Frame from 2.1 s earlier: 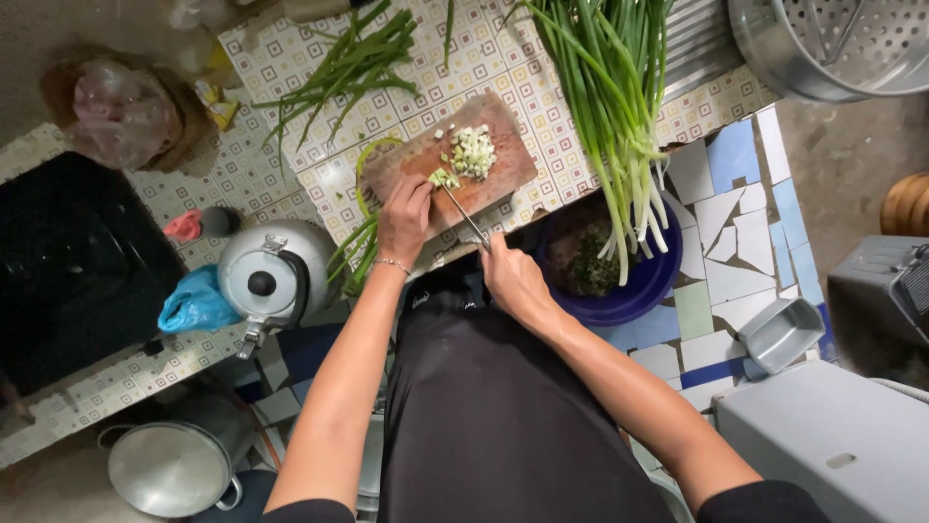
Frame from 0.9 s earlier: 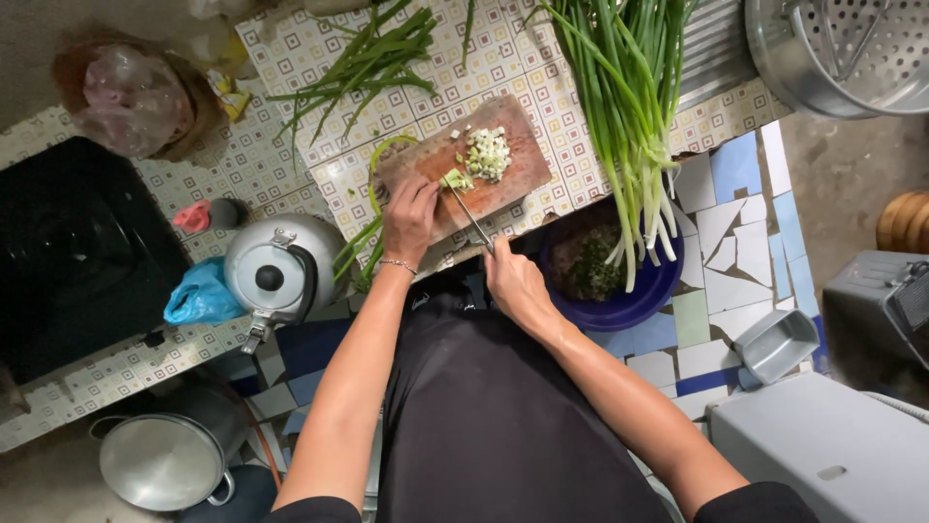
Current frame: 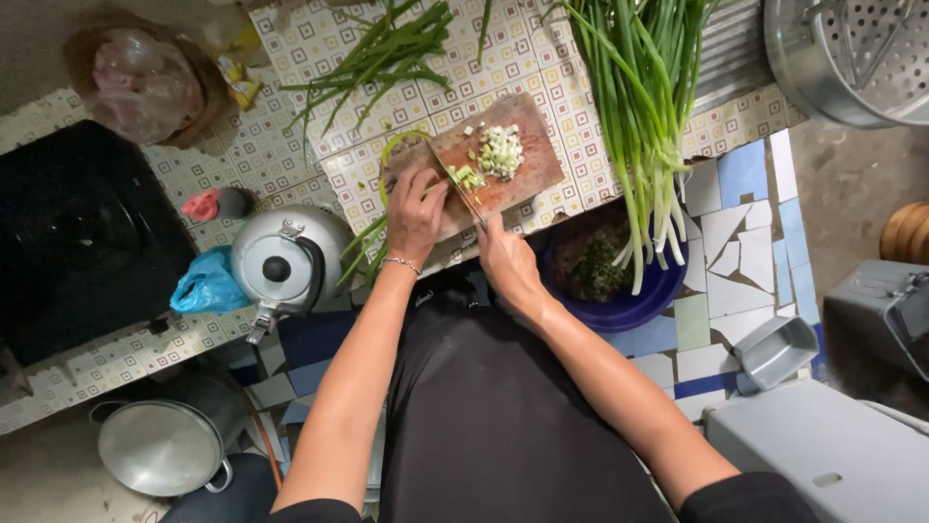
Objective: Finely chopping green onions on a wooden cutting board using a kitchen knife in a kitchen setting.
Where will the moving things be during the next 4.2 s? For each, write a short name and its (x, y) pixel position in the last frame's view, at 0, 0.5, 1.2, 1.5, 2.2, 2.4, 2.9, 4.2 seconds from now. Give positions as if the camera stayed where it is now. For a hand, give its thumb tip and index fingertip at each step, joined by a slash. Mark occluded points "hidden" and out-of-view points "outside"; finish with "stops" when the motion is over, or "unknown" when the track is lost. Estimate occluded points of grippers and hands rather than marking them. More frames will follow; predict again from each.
kitchen knife with dark blade: (462, 192) (488, 197) (482, 198) (496, 215) (476, 197) (488, 216) (482, 212) (490, 228)
left hand: (445, 186)/(442, 184) (437, 199)/(437, 187) (458, 183)/(458, 174) (460, 184)/(460, 174) (453, 187)/(453, 179) (457, 181)/(453, 175) (452, 185)/(449, 175) (451, 190)/(444, 184)
right hand: (479, 235)/(490, 230) (502, 239)/(515, 240) (496, 232)/(507, 232) (510, 253)/(520, 251) (491, 237)/(503, 235) (507, 258)/(517, 248) (497, 250)/(509, 246) (505, 275)/(518, 277)

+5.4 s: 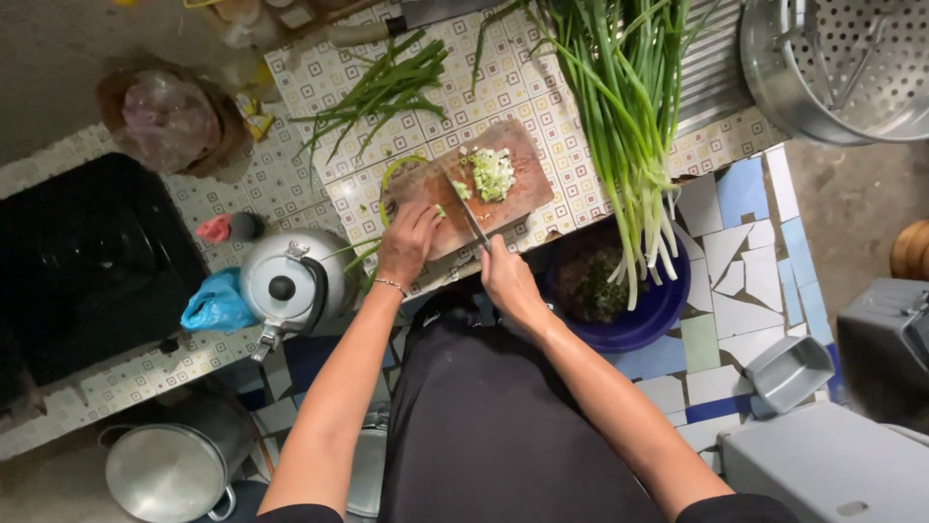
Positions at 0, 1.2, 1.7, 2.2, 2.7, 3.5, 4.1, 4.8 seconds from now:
kitchen knife with dark blade: (467, 212) (490, 230) (486, 230) (473, 221) (472, 220) (481, 240) (475, 231) (479, 241)
small bunch of green onions: (386, 244) (403, 225) (399, 222) (394, 223) (394, 220) (393, 226) (396, 231) (396, 234)
left hand: (441, 220)/(437, 211) (461, 197)/(459, 189) (459, 196)/(455, 189) (450, 200)/(450, 194) (449, 201)/(449, 193) (452, 200)/(448, 195) stops
right hand: (480, 252)/(490, 252) (499, 273)/(510, 271) (496, 271)/(506, 273) (483, 257)/(494, 255) (482, 256)/(491, 255) (493, 284)/(505, 286) (482, 269)/(494, 271) (490, 281)/(501, 285)

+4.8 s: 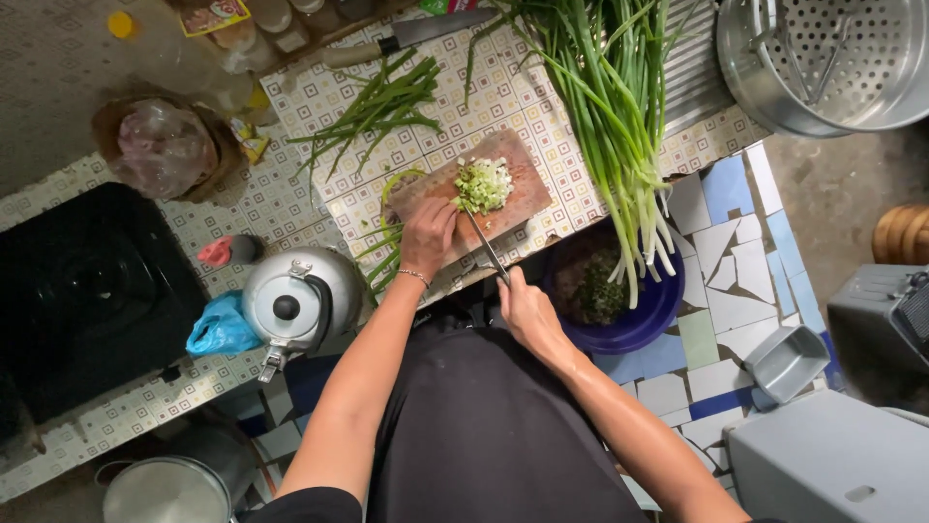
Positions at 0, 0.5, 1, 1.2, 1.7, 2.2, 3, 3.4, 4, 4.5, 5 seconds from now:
kitchen knife with dark blade: (486, 245) (487, 246) (473, 235) (470, 232) (484, 232) (471, 228) (467, 229) (469, 223) (474, 226) (469, 230) (468, 233)
left hand: (457, 214)/(455, 208) (457, 213)/(454, 210) (448, 220)/(447, 211) (446, 215)/(447, 210) (440, 221)/(446, 213) (450, 216)/(451, 207) (446, 218)/(446, 209) (438, 222)/(438, 216) (454, 213)/(454, 211) (453, 217)/(451, 216) (449, 219)/(448, 216)
right hand: (500, 284)/(510, 288) (503, 287)/(512, 289) (488, 272)/(497, 266) (482, 270)/(493, 258) (498, 277)/(506, 268) (488, 269)/(497, 264) (485, 268)/(495, 258) (485, 266)/(494, 262) (488, 263)/(500, 265) (484, 269)/(494, 264) (480, 269)/(492, 269)

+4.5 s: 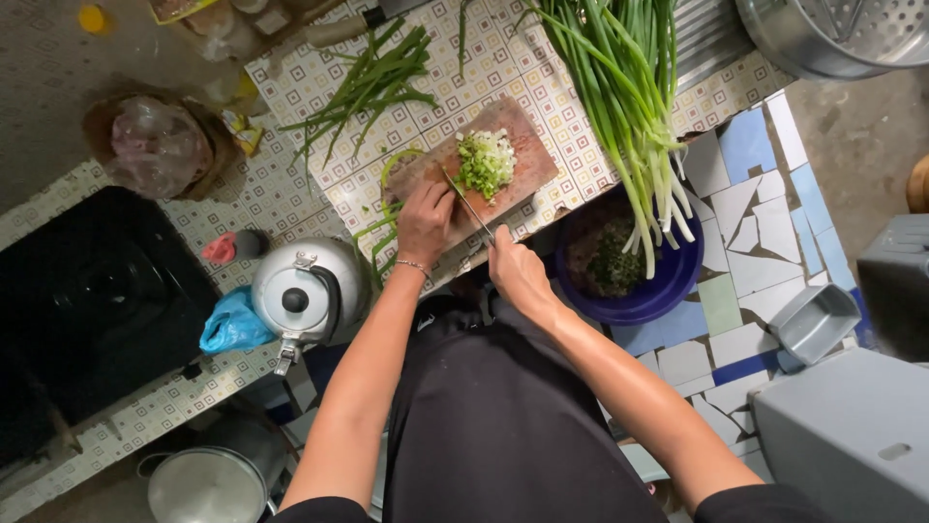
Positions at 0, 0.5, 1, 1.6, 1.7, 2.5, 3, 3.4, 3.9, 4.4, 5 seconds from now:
kitchen knife with dark blade: (470, 209) (469, 212) (477, 226) (477, 200) (486, 192) (494, 229) (469, 206) (489, 232) (484, 233) (479, 229) (488, 194)
left hand: (453, 196)/(452, 196) (449, 199)/(447, 196) (448, 203)/(445, 201) (439, 209)/(437, 205) (439, 212)/(439, 206) (458, 193)/(455, 191) (458, 202)/(452, 194) (447, 198)/(447, 196) (446, 200)/(446, 197) (444, 201)/(443, 197) (435, 211)/(439, 201)
right hand: (489, 250)/(499, 243) (485, 250)/(497, 249) (492, 266)/(504, 265) (492, 243)/(504, 245) (501, 235)/(513, 240) (514, 271)/(527, 278) (490, 250)/(500, 251) (511, 274)/(524, 273) (506, 276)/(517, 273) (500, 272)/(512, 267) (504, 238)/(517, 242)

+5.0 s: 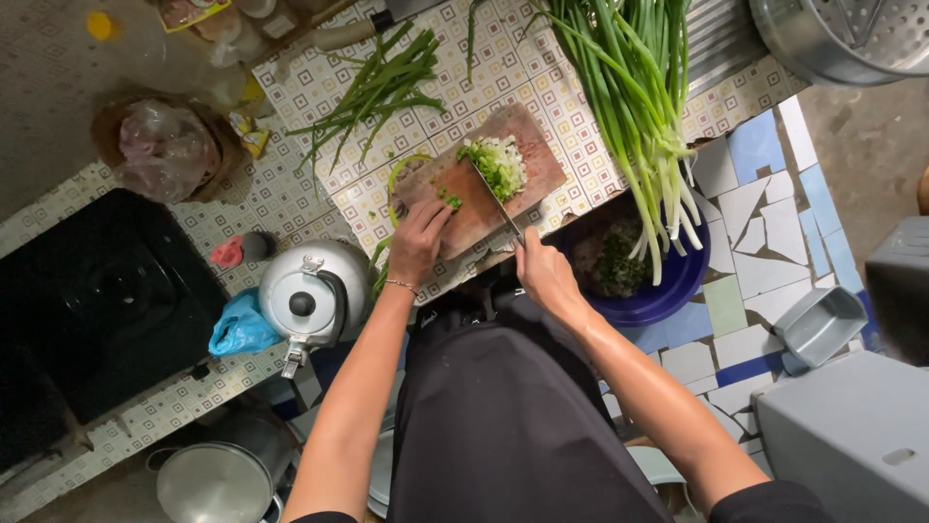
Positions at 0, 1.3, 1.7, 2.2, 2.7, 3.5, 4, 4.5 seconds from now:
kitchen knife with dark blade: (498, 203) (522, 142) (483, 180) (497, 202) (490, 216) (506, 228) stops
small bunch of green onions: (398, 250) (401, 257) (398, 256) (408, 242) (416, 234) (412, 232) stops
left hand: (444, 219)/(448, 209) (438, 225)/(445, 215) (436, 227)/(444, 215) (455, 209)/(464, 198) (467, 198)/(467, 193) (464, 204)/(464, 198) stops
right hand: (513, 248)/(525, 252) (577, 125)/(571, 117) (508, 210)/(519, 212) (514, 241)/(526, 250) (507, 253)/(518, 258) (526, 270)/(537, 274) (524, 277)/(538, 280) (530, 279)/(540, 278)

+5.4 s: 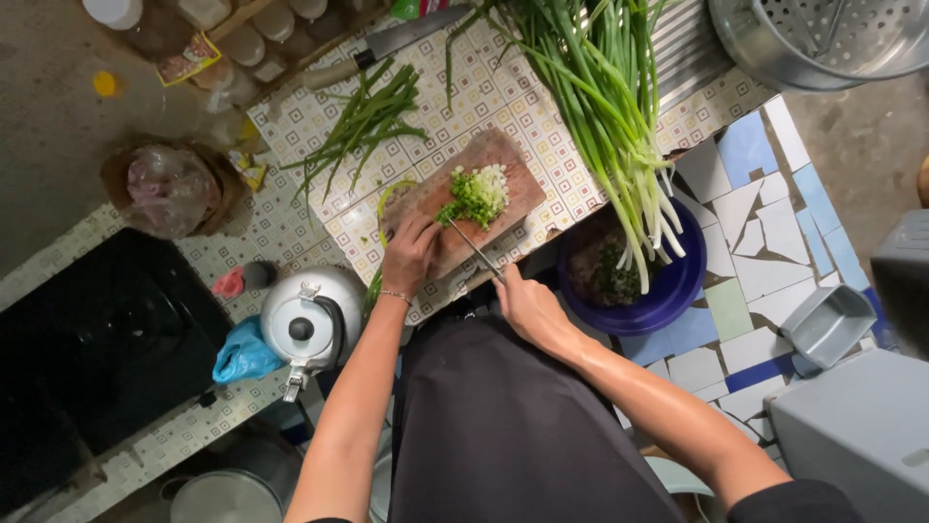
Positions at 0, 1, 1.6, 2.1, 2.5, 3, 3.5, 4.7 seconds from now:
kitchen knife with dark blade: (475, 248) (476, 264) (468, 257) (471, 231) (459, 236) (464, 246) (463, 249) (473, 244)
left hand: (439, 231)/(439, 223) (434, 229)/(432, 227) (428, 235)/(429, 229) (424, 249)/(430, 238) (422, 251)/(426, 243) (433, 247)/(439, 238) (425, 250)/(429, 243) (443, 227)/(444, 221)
right hand: (496, 287)/(507, 288) (503, 301)/(515, 300) (493, 293)/(502, 286) (490, 271)/(503, 271) (490, 273)/(502, 270) (490, 278)/(502, 278) stops

